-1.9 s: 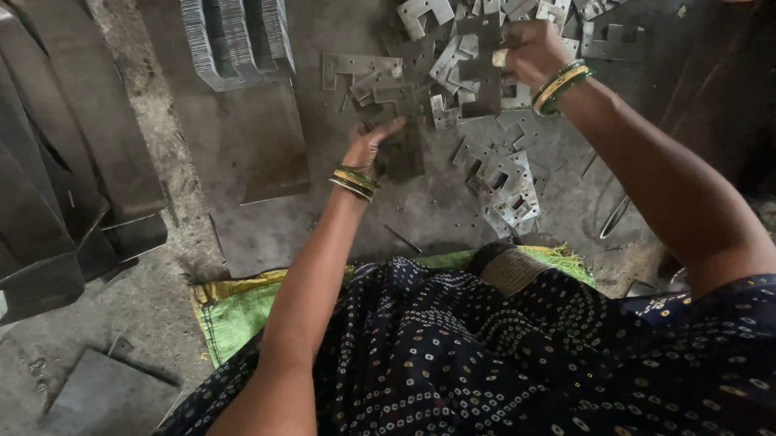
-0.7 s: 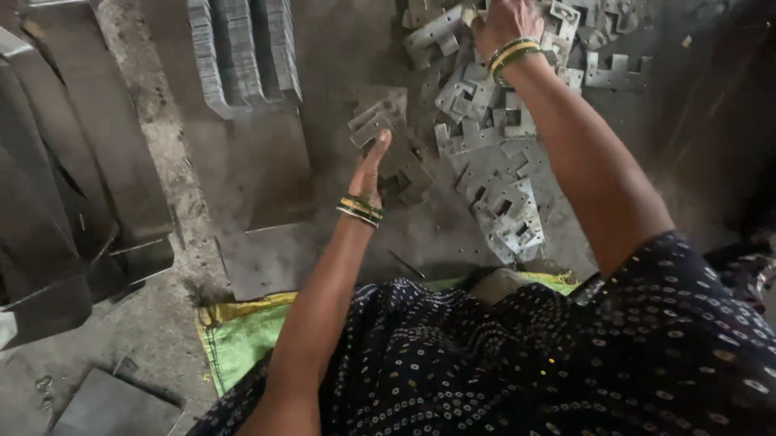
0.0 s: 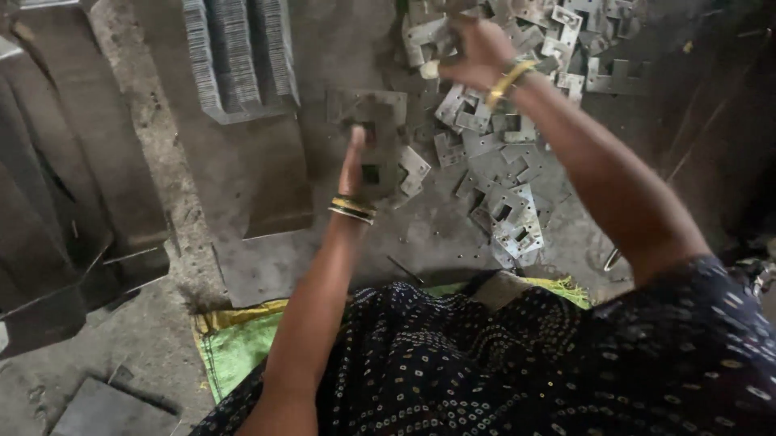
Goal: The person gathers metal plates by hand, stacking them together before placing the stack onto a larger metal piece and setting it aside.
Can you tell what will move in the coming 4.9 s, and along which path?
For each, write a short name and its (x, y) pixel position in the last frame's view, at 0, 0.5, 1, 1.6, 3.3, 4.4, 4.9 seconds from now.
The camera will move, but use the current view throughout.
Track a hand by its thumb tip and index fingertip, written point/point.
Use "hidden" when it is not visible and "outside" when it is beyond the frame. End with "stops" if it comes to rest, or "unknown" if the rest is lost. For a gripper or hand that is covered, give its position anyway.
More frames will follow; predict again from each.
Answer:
first stack of E-shaped metal plates: (383, 160) (372, 153) (370, 155) (383, 155) (396, 152) (402, 149) (398, 146)
left hand: (358, 126)/(388, 125) (363, 137)/(384, 136) (373, 151)/(380, 148) (354, 136)/(352, 124) (388, 146)/(396, 140) (402, 148)/(411, 125) (391, 144)/(408, 133)
right hand: (438, 69)/(448, 31) (457, 36)/(442, 21) (477, 92)/(451, 73) (475, 94)/(453, 77) (492, 59)/(514, 32) (515, 101)/(520, 74) (489, 90)/(513, 63)

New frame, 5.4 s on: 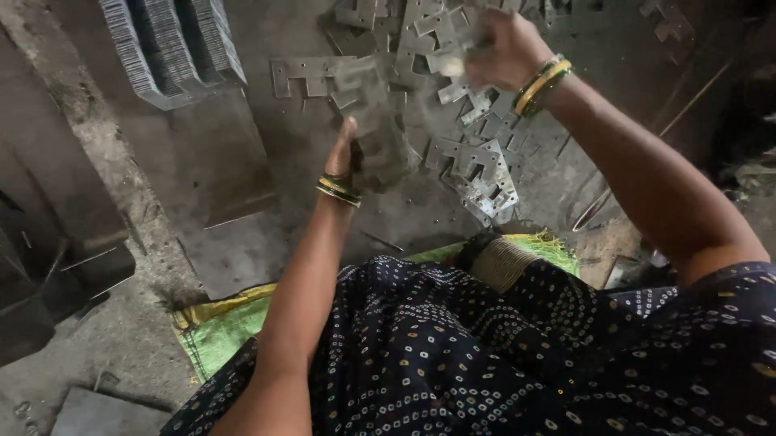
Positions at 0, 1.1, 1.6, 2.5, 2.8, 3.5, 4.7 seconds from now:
first stack of E-shaped metal plates: (376, 127) (373, 126) (378, 120) (370, 123) (363, 127) (323, 136) (339, 132)
flat E-shaped metal plate: (312, 74) (312, 74) (312, 74) (312, 74) (312, 74) (340, 54) hidden
left hand: (350, 117)/(377, 115) (353, 117)/(386, 110) (353, 119)/(390, 111) (339, 122)/(358, 113) (331, 123)/(354, 114) (285, 144)/(311, 124) (292, 129)/(325, 113)
right hand: (468, 65)/(484, 42) (469, 38)/(484, 4) (474, 87)/(494, 35) (455, 51)/(422, 26) (468, 46)/(462, 42) (355, 64)/(354, 30) (413, 82)/(376, 63)

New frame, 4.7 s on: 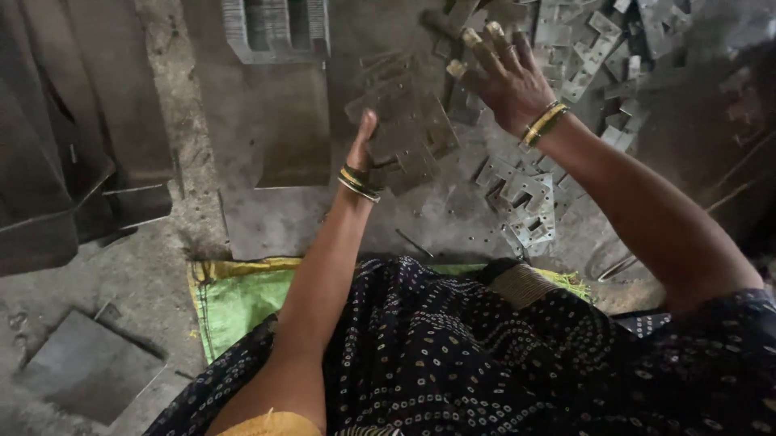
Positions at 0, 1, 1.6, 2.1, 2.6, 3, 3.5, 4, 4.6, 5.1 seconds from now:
first stack of E-shaped metal plates: (406, 126) (372, 105) (338, 102) (294, 70) (302, 74) (297, 75) (296, 73) (307, 82) stops
left hand: (366, 113)/(396, 105) (362, 95)/(381, 89) (330, 133)/(319, 87) (228, 66)/(222, 56) (224, 56)/(234, 43) (236, 68)/(233, 51) (260, 52)/(259, 54) (410, 56)/(406, 43) (569, 162)/(576, 155) (578, 145)/(582, 139)
right hand: (488, 95)/(459, 69) (400, 107)/(413, 34) (333, 129)/(342, 79) (311, 102)/(349, 31) (320, 99)/(348, 45) (314, 114)/(344, 48) (335, 112)/(331, 51) (648, 118)/(659, 110) (621, 131)/(667, 123) (639, 134)/(663, 125)

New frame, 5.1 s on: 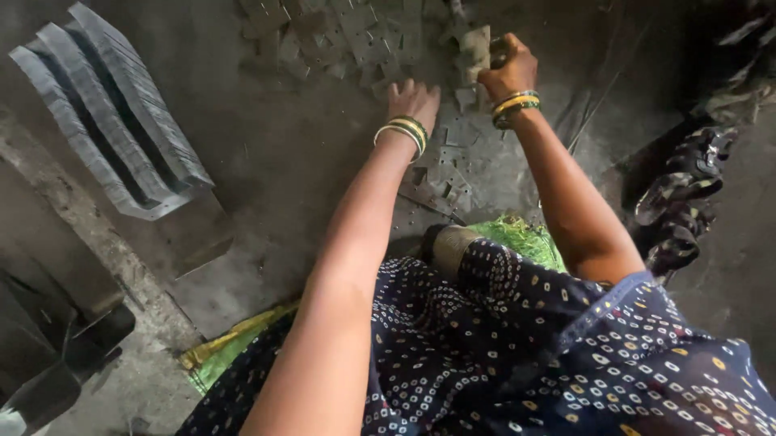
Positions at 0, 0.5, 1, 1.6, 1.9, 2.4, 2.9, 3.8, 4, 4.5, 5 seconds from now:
second stack of E-shaped metal plates: hidden (442, 120) (356, 143) (349, 120) (354, 129) (349, 117) (340, 130) (351, 131) (350, 126) (350, 115) (353, 135)
left hand: (427, 108)/(431, 98) (427, 108)/(432, 98) (339, 153)/(322, 150) (359, 135)/(343, 120) (342, 130)/(340, 105) (336, 118)/(333, 103) (315, 117)/(336, 112) (350, 129)/(341, 110) (330, 119)/(336, 115) (347, 135)/(333, 113) (325, 117)/(341, 115)
right hand: (474, 71)/(493, 50) (510, 92)/(508, 77) (507, 99)/(504, 81) (491, 95)/(482, 83) (444, 85)/(451, 56) (431, 68)/(437, 41) (437, 8)/outside (448, 67)/(442, 49) (432, 86)/(433, 67) (471, 46)/(499, 6) (429, 92)/(434, 65)

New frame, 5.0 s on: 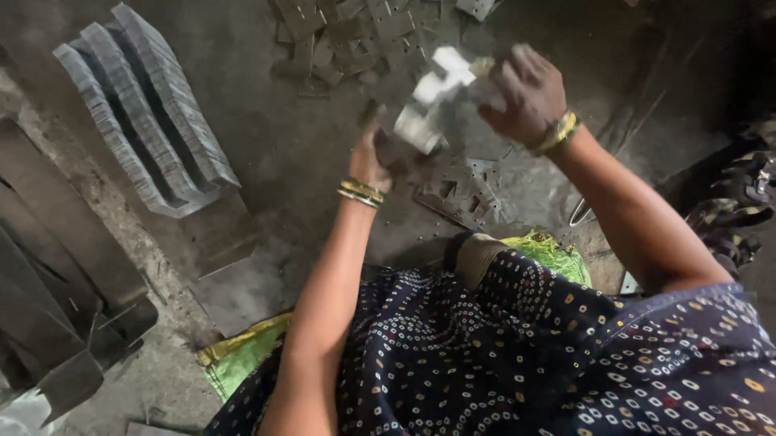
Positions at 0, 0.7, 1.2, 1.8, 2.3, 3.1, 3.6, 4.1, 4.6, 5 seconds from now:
second stack of E-shaped metal plates: (406, 136) (401, 125) (399, 141) (394, 134) (394, 129) (397, 133) (381, 126) (374, 146) (390, 145) (396, 132)
grey E-shaped metal plate: hidden hidden hidden (520, 136) (528, 155) stops
left hand: (382, 117)/(394, 117) (382, 111)/(400, 110) (390, 135)/(396, 131) (397, 133)/(405, 125) (379, 112)/(397, 107) (390, 112)/(407, 108) (361, 116)/(382, 106) (353, 134)/(373, 124) (378, 122)/(393, 118) (390, 121)/(407, 109)
right hand: (487, 96)/(497, 68) (495, 105)/(469, 90) outside (527, 87)/(544, 71) outside (534, 61)/(527, 40) (474, 60)/(481, 47) (599, 6)/outside (556, 58)/(581, 18) (502, 71)/(508, 39)

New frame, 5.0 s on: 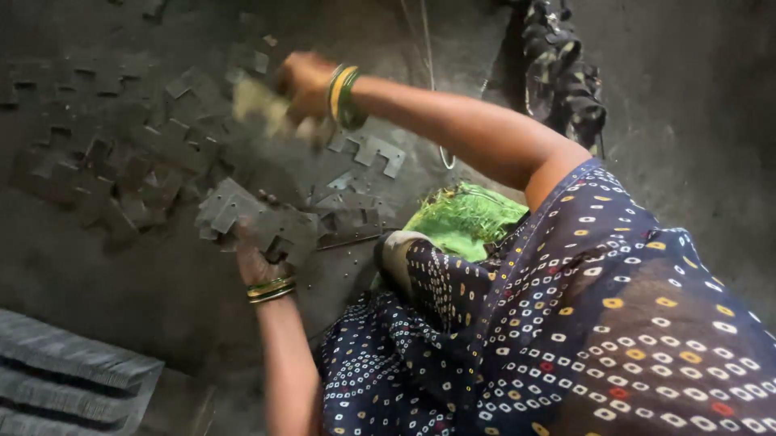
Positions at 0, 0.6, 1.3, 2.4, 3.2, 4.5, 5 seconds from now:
second stack of E-shaped metal plates: (257, 224) (253, 220) (234, 228) (200, 291) (196, 311) (216, 302) (217, 302)
left hand: (241, 222)/(253, 199) (243, 215)/(252, 204) (227, 223)/(230, 208) (167, 310)/(189, 275) (158, 332)/(182, 291) (187, 315)/(203, 287) (187, 314)/(198, 289)
right hand: (297, 120)/(284, 93) (255, 47)/(244, 41) (297, 78)/(295, 68) (206, 184)/(191, 164) (213, 183)/(172, 195) (195, 149)/(160, 131) (192, 194)/(169, 158)

